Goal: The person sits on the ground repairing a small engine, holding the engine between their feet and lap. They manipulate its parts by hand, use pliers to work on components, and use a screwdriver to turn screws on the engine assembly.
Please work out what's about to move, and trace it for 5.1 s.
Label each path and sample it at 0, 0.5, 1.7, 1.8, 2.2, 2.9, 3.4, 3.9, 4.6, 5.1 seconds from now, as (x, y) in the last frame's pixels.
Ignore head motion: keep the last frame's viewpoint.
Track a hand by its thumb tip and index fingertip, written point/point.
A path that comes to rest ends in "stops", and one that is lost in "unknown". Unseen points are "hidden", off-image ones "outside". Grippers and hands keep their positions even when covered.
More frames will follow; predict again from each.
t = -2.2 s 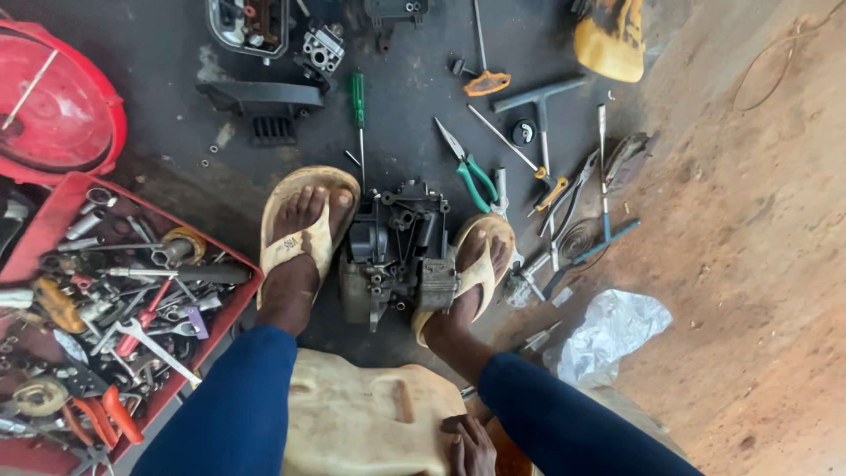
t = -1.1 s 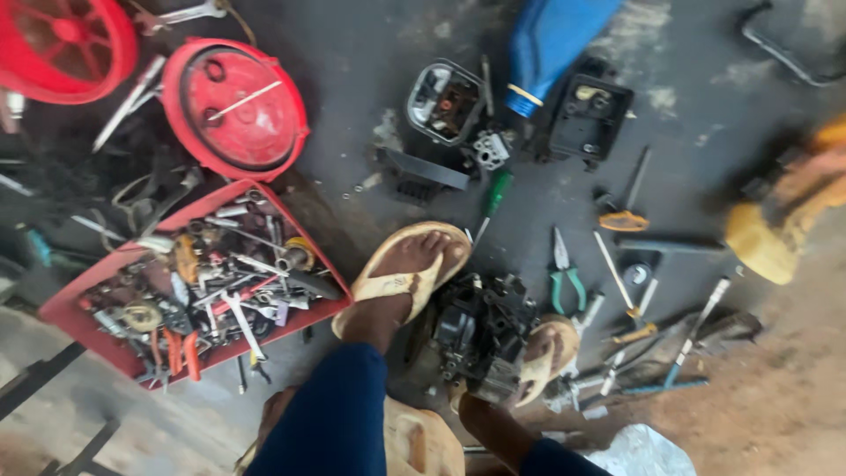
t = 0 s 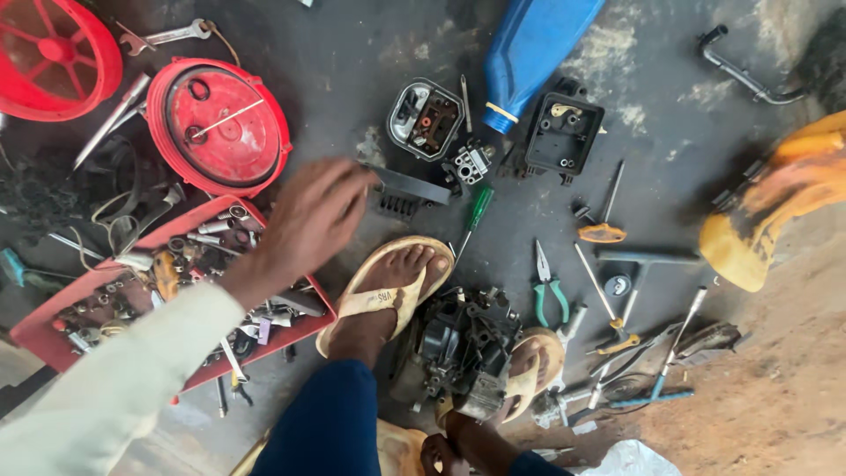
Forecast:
small dark screw: hidden hidden hidden hidden (415, 94) (479, 180) (545, 290) (552, 349) (519, 344) (519, 345)
left hand: (360, 202)/(366, 181) (398, 129)/(412, 111) (402, 123)/(409, 105) (397, 128)/(406, 107) (404, 119)/(409, 108) (461, 180)/(477, 163) (530, 291)/(541, 277) (536, 341)/(548, 329) (463, 363)/(499, 317) (467, 364)/(500, 319)
right hand: (419, 418)/(424, 410) (417, 423)/(421, 417) (414, 435)/(416, 432) (413, 435)/(416, 431) (415, 436)/(416, 433) (473, 437)/(473, 431) (609, 353)/(629, 342) (555, 368)/(562, 357) (528, 362)/(526, 346) (522, 366)/(529, 343)

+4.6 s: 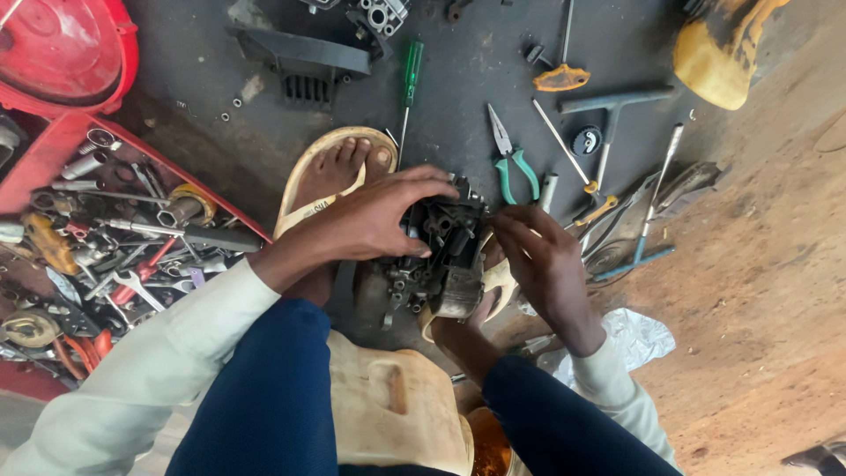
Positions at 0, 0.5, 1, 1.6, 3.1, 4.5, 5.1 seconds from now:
small engine block: (430, 254) (430, 256) (429, 257) (429, 257) (430, 260) (433, 279) (438, 290)
yellow T-handle screwdriver: (590, 186) (590, 186) (590, 186) (590, 186) (590, 186) (633, 254) (592, 276)
left hand: (428, 252)/(458, 192) (432, 254)/(459, 195) (429, 254)/(457, 194) (428, 257)/(456, 195) (424, 257)/(454, 197) (512, 252)/(539, 193) (517, 253)/(544, 246)
right hand: (499, 234)/(493, 217) (492, 239)/(495, 212) (500, 242)/(491, 223) (492, 240)/(493, 223) (488, 244)/(484, 224) (662, 272)/(687, 260) (623, 294)/(657, 280)

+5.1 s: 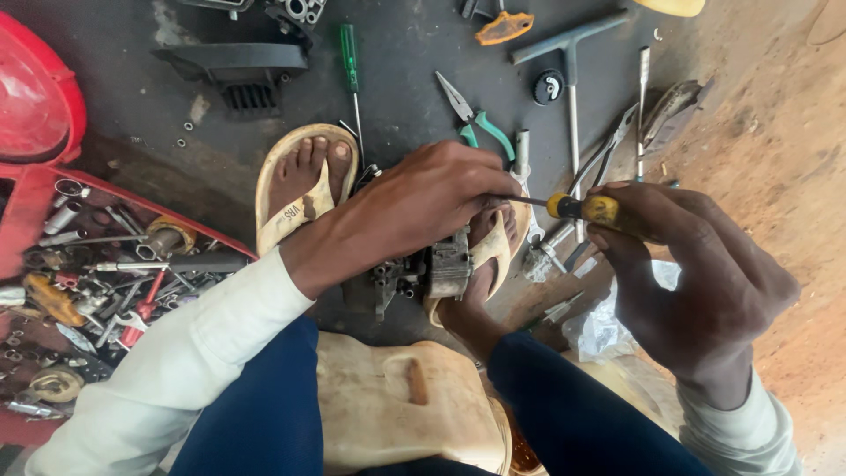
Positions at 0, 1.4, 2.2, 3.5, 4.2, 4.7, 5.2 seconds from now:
yellow T-handle screwdriver: (558, 205) (519, 225) (547, 210) (574, 194) (562, 198) stops
right hand: (596, 218)/(622, 190) (561, 295)/(567, 236) (486, 234)/(463, 226) stops

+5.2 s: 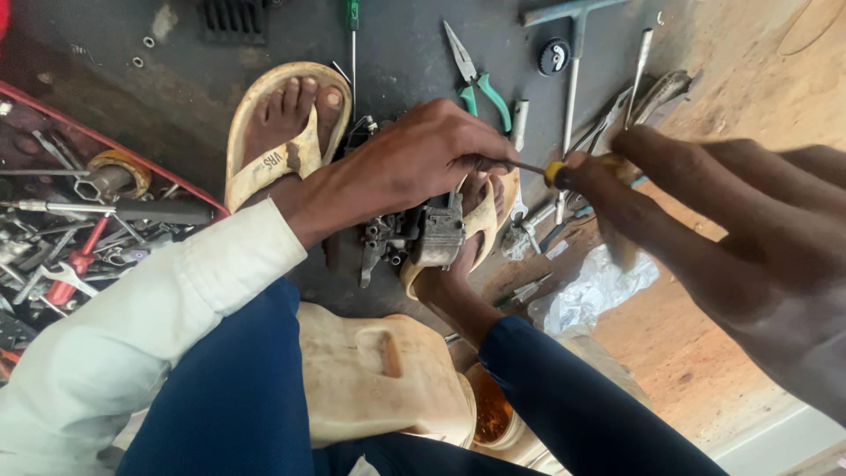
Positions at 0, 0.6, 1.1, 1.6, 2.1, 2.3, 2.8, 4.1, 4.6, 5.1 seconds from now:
yellow T-handle screwdriver: (555, 173) (548, 167) (554, 178) (567, 175) (562, 183) (548, 180) (573, 177) (511, 124) stops
bare steel pliers: (599, 128) (599, 128) (599, 128) (599, 128) (599, 128) (599, 128) (599, 128) (599, 128) (546, 177) (504, 166)
left hand: (485, 167)/(516, 154) (491, 163)/(514, 150) (488, 169)/(511, 156) (487, 169)/(513, 156) (489, 171)/(509, 156) (485, 170)/(498, 157) (457, 155)/(455, 149) (441, 156)/(449, 147) (429, 184)/(450, 146) (436, 180)/(450, 149)
right hand: (468, 209)/(449, 197) (467, 208)/(449, 197) (467, 205)/(450, 194) (466, 208)/(451, 197) (464, 204)/(451, 194) (467, 203)/(454, 192) (472, 200)/(466, 188) (558, 160)/(601, 132) (545, 216)/(526, 207) (530, 204)/(519, 215)

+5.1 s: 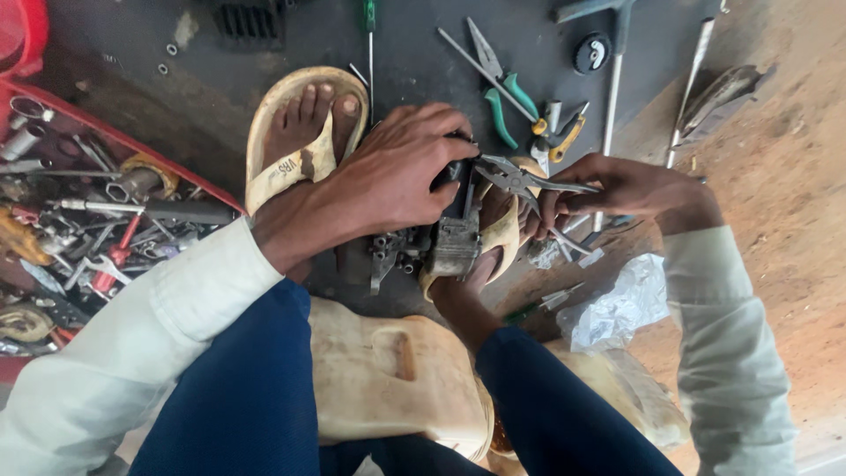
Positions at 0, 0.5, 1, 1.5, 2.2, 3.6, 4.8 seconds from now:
small engine block: (426, 235) (425, 234) (428, 236) (424, 244) (428, 244) (430, 244) (419, 261)
bare steel pliers: (518, 180) (516, 170) (498, 193) (495, 199) (519, 203) (517, 178) (510, 216)
left hand: (452, 188)/(470, 154) (453, 180)/(462, 150) (442, 178)/(471, 140) (446, 184)/(474, 153) (448, 183)/(474, 153) (455, 193)/(476, 156) (475, 199)/(478, 166)
right hand: (556, 214)/(545, 224) (561, 215)/(533, 196) (501, 277)/(484, 231) (512, 257)/(472, 244) (544, 234)/(517, 243) (547, 234)/(542, 231) (515, 286)/(490, 265)

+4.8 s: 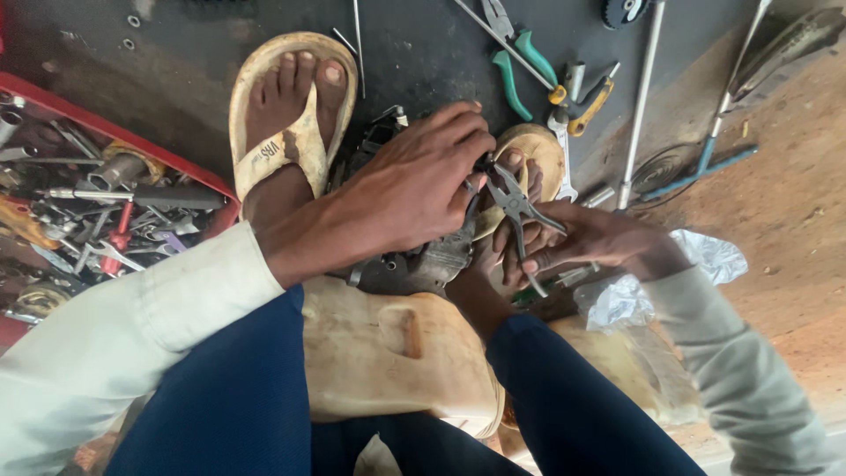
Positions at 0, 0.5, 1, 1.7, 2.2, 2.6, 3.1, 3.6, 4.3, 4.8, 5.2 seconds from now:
bare steel pliers: (516, 205) (527, 192) (510, 210) (511, 197) (503, 206) (512, 201) (505, 205) (513, 193) (506, 204) (515, 194) (508, 203)
left hand: (479, 182)/(484, 143) (479, 180)/(481, 147) (484, 184)/(488, 142) (483, 182)/(486, 144) (485, 186)/(491, 149) (479, 188)/(485, 151) (464, 196)/(493, 139) (473, 188)/(488, 144) (475, 190)/(500, 137) (481, 188)/(491, 156) (462, 195)/(497, 144)
right hand: (525, 274)/(501, 247) (543, 258)/(543, 246) (498, 279)/(491, 243) (498, 264)/(506, 238) (480, 271)/(479, 248) (524, 233)/(507, 203) (485, 271)/(488, 255) (521, 243)/(513, 233) (511, 268)/(487, 234) (527, 257)/(519, 244) (504, 263)/(501, 255)

